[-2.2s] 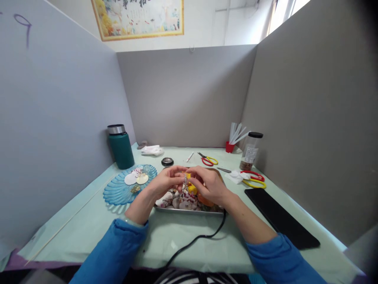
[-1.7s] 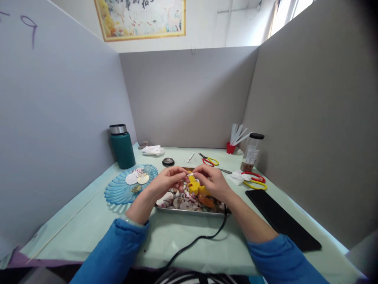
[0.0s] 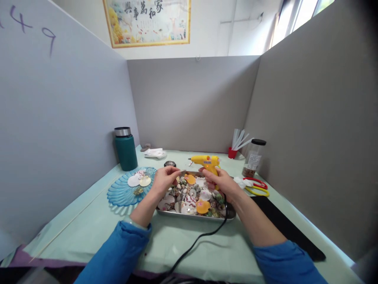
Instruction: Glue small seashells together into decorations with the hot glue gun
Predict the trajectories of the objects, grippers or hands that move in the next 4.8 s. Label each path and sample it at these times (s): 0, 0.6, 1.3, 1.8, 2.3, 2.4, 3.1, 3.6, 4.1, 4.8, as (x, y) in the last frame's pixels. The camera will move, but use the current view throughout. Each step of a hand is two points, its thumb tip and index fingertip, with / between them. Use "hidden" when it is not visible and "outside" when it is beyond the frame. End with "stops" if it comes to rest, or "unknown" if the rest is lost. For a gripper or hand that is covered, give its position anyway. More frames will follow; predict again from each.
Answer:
yellow hot glue gun: (207, 163) (201, 167) (202, 168) (202, 167) (202, 167) (202, 167) (194, 178) (192, 180) stops
right hand: (203, 170)/(203, 173) (196, 180)/(196, 180) (198, 181)/(196, 180) (198, 181)/(196, 180) (198, 181)/(196, 180) (198, 181)/(196, 180) (199, 187)/(194, 183) (203, 190)/(192, 182) stops

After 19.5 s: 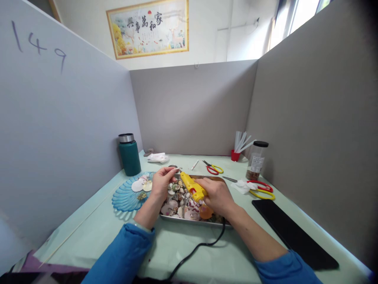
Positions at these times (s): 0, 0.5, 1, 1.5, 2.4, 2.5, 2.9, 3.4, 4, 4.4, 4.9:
yellow hot glue gun: (193, 186) (193, 186) (193, 186) (194, 185) (193, 186) (193, 185) (194, 184) (193, 186) (195, 186) (197, 189) (196, 193)
right hand: (205, 194)/(193, 182) (205, 194)/(194, 182) (205, 194)/(193, 182) (205, 193)/(193, 181) (205, 193)/(193, 181) (205, 193)/(194, 181) (206, 193)/(194, 181) (207, 194)/(193, 182) (206, 193)/(196, 183) (206, 197)/(201, 188) (203, 202)/(200, 192)

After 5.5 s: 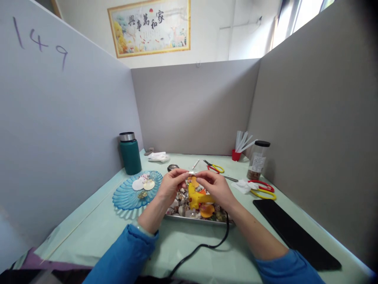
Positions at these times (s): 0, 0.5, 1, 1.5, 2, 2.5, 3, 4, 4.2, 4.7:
small white seashell: (191, 174) (196, 176) (200, 177) (200, 176) (196, 180) stops
small grey seashell cluster: hidden hidden hidden (177, 186) (190, 180) stops
left hand: (189, 175)/(188, 173) (196, 179)/(194, 180) (180, 181)/(179, 182) (177, 189)/(178, 187) (191, 185)/(191, 177) (193, 184)/(195, 177) (193, 184)/(197, 179) (194, 185)/(198, 180) (195, 186)/(198, 181) (194, 183)/(196, 179)
right hand: (197, 179)/(195, 178) (199, 176)/(198, 178) (203, 176)/(203, 178) (201, 178)/(201, 180) (199, 181)/(200, 185) (199, 183)/(199, 187) (198, 184)/(199, 188) (198, 183)/(199, 189) (198, 183)/(199, 189) (199, 181)/(197, 187)

